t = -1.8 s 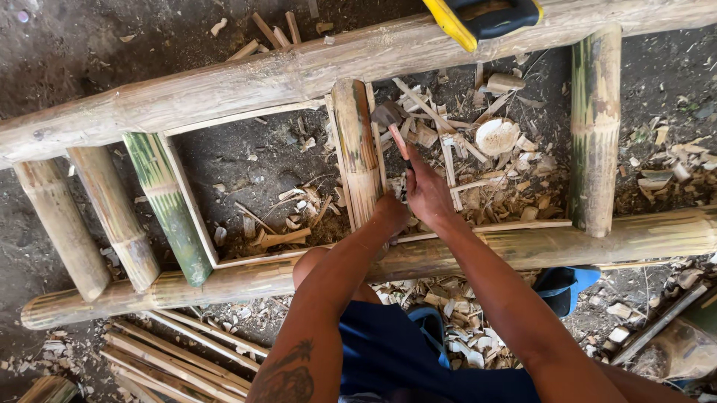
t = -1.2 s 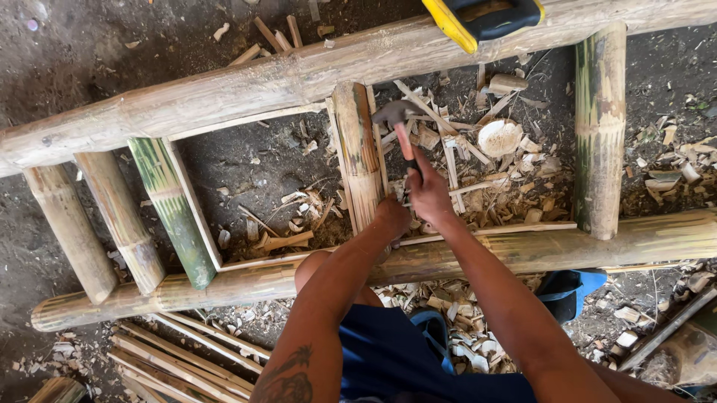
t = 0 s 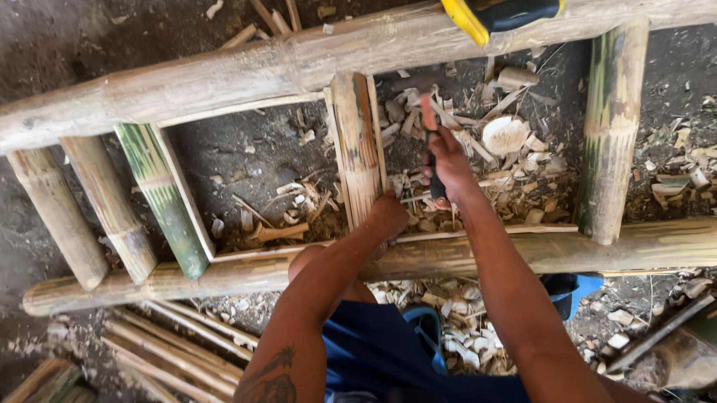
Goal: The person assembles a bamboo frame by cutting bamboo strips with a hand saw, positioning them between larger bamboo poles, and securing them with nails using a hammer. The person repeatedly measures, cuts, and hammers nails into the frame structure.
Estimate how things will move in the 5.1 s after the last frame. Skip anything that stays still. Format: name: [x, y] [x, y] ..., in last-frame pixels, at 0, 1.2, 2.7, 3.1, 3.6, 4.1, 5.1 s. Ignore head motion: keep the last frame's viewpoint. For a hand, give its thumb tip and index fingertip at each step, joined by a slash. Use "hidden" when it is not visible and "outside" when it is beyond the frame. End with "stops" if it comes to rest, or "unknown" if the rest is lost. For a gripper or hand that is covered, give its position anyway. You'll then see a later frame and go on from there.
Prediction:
claw hammer with orange and black handle: [431, 140] [474, 225] [499, 265] [504, 279] [424, 270] [420, 274] [430, 262]
left hand: [388, 235]/[385, 231] [384, 217]/[394, 213] [391, 216]/[394, 187] [392, 215]/[393, 189] [390, 216]/[391, 205] [392, 218]/[391, 204] [368, 203]/[339, 190]
right hand: [429, 141]/[423, 134] [473, 228]/[469, 223] [471, 270]/[472, 261] [479, 293]/[489, 279] [416, 280]/[418, 280] [429, 280]/[429, 270] [427, 261]/[422, 264]

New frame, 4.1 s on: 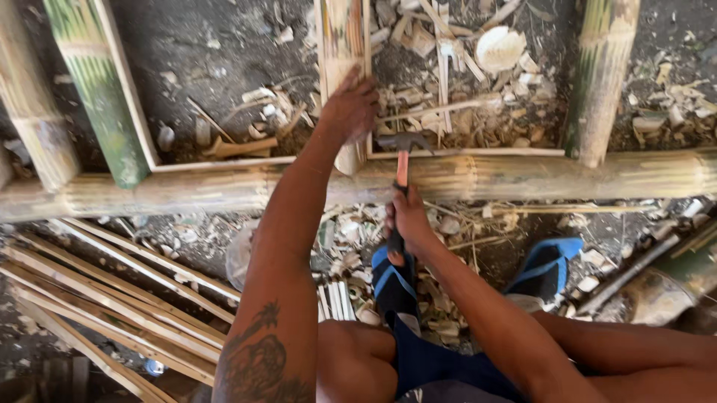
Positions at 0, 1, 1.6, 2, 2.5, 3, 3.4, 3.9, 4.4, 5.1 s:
claw hammer with orange and black handle: [401, 188] [414, 174] [462, 110] [466, 119] [434, 106] [400, 150] [402, 147] [403, 150] [434, 120] [431, 96]
left hand: [374, 126]/[374, 112] [350, 95]/[319, 74] [377, 117]/[340, 72] [375, 118]/[339, 71] [376, 121]/[339, 75] [296, 213]/[296, 212] [292, 244]/[285, 238] [295, 177]/[295, 157] [373, 55]/[370, 56] [372, 55]/[367, 55]
right hand: [412, 193]/[412, 184] [410, 173]/[405, 177] [454, 111]/[441, 112] [445, 111]/[433, 108] [430, 114]/[420, 116] [393, 147]/[395, 151] [393, 151]/[397, 153] [391, 155]/[395, 159] [430, 135]/[423, 130] [431, 99]/[423, 107]

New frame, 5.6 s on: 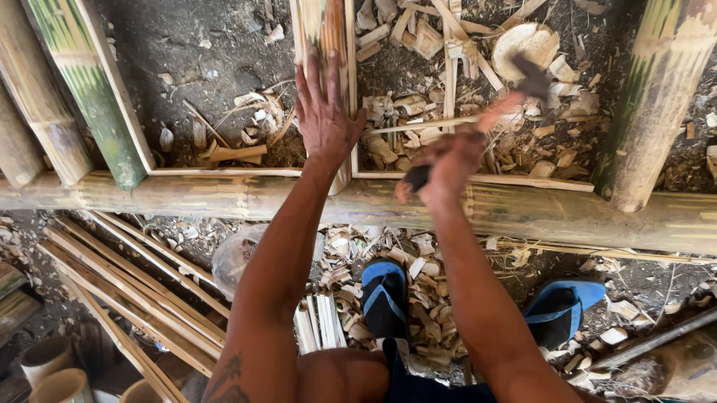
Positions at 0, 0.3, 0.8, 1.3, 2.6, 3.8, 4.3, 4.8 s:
claw hammer with orange and black handle: [484, 125] [497, 121] [404, 119] [512, 118] [392, 223] [421, 232] stops
thin flat bamboo strip: hidden hidden hidden hidden hidden [270, 331] [247, 330] [467, 181]
left hand: [366, 111]/[329, 52] [359, 109]/[325, 53] [362, 113]/[331, 54] [364, 112]/[333, 52] [294, 227]/[293, 211] [278, 346]/[273, 330] outside/[133, 386] [482, 164]/[461, 127]
right hand: [445, 129]/[444, 121] [463, 119]/[448, 128] [412, 131]/[404, 134] [474, 123]/[463, 119] [406, 259]/[406, 238] [331, 313]/[327, 297] [354, 331]/[345, 311] [453, 248]/[480, 250]

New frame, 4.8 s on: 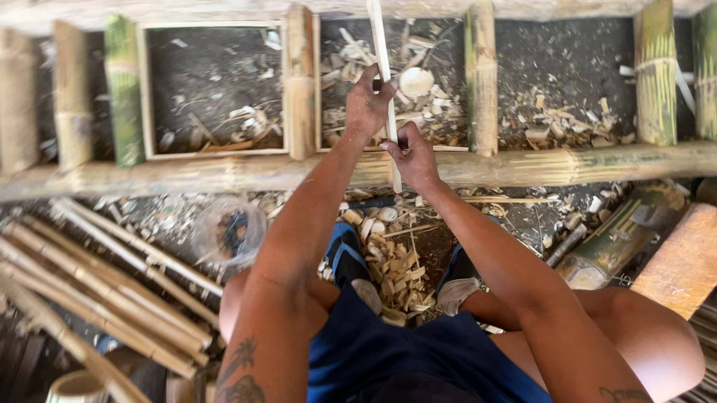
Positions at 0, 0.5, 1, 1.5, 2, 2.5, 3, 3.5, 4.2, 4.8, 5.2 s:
hand saw with yellow and black handle: outside outside outside outside outside outside outside outside outside outside [291, 3]
thin flat bamboo strip: [387, 95] [456, 63] [461, 57] [456, 52] [462, 40] [464, 30] [467, 22] [464, 25] outside [240, 32] [244, 35]
left hand: [393, 84]/[381, 71] [458, 27]/[447, 22] [466, 40]/[461, 45] [457, 38]/[447, 45] [466, 25]/[459, 29] [470, 18]/[457, 14] [473, 9]/[460, 4] [470, 13]/[460, 9] outside [267, 9]/outside [269, 12]/[269, 1]
right hand: [386, 144]/[401, 141] [488, 77]/[488, 81] [488, 41]/[494, 44] [487, 32]/[495, 35] [487, 36]/[493, 44] [487, 32]/[493, 37] [487, 33]/[492, 40] [486, 33]/[492, 39] [429, 17]/outside [333, 7]/outside [324, 40]/[325, 30]

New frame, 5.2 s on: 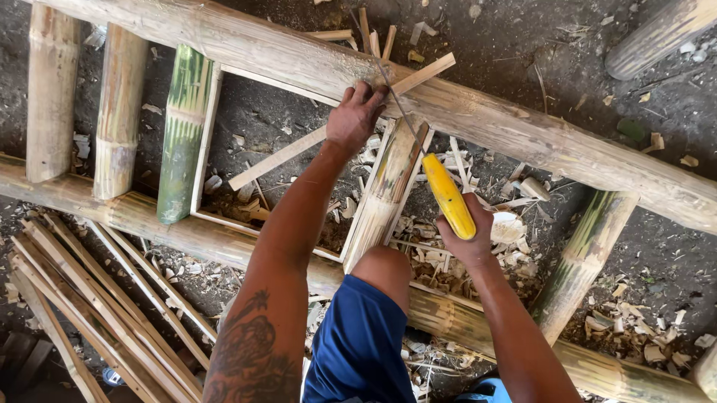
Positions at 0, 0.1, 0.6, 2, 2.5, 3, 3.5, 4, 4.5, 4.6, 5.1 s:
hand saw with yellow and black handle: [420, 146] [417, 143] [418, 143] [393, 111] [382, 95] [377, 80] [396, 112] [425, 138] [413, 126] [408, 128] [436, 178]
thin flat bamboo strip: [343, 121] [342, 118] [355, 120] [356, 122] [356, 122] [356, 105] [347, 125] [349, 114] [340, 128] [338, 129] [315, 132]
left hand: [383, 107]/[389, 88] [385, 106]/[387, 87] [388, 92]/[381, 93] [383, 102]/[365, 110] [382, 99]/[364, 114] [372, 97]/[361, 113] [374, 95]/[355, 121] [369, 91]/[351, 107] [368, 96]/[369, 114] [367, 92]/[366, 115] [371, 89]/[355, 107]
right hand: [440, 213]/[448, 208] [439, 214]/[448, 210] [441, 214]/[445, 208] [432, 185]/[438, 171] [431, 172]/[436, 166] [410, 151]/[415, 142] [428, 181]/[434, 167] [463, 207]/[465, 194] [444, 186]/[445, 180] [440, 190]/[442, 186] [470, 237]/[471, 230]

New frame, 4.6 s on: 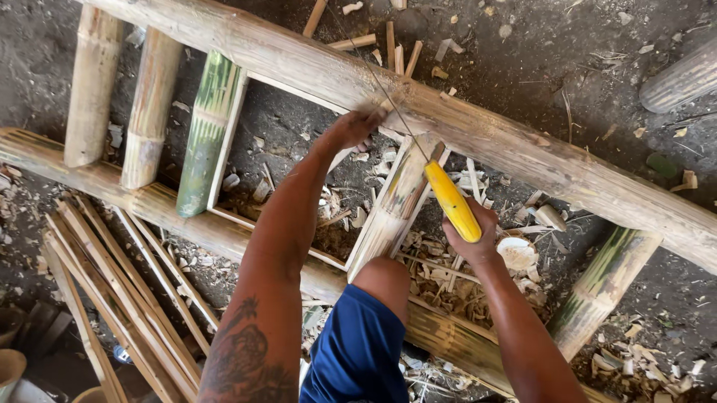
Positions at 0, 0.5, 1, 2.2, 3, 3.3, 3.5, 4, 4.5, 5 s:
hand saw with yellow and black handle: [421, 150] [446, 202] [433, 168] [426, 174] [435, 182] [412, 133] [428, 169] [408, 121] [432, 149] [417, 163]
thin flat bamboo strip: [353, 143] [330, 145] [330, 153] [322, 125] [322, 150] [325, 151] [325, 150] [365, 125] [396, 100] [399, 101]
left hand: [385, 109]/[382, 131] [388, 108]/[372, 123] [385, 107]/[371, 116] [376, 107]/[363, 115] [391, 103]/[366, 129] [392, 110]/[366, 127] [392, 107]/[367, 127] [368, 123]/[365, 126] [380, 108]/[367, 110] [390, 100]/[365, 108]
right hand: [447, 216]/[450, 212] [475, 266]/[476, 259] [451, 222]/[453, 222] [440, 241]/[442, 229] [459, 258]/[460, 255] [437, 211]/[439, 207] [445, 233]/[447, 231] [430, 180]/[434, 173] [448, 220]/[450, 214] [436, 230]/[434, 227]

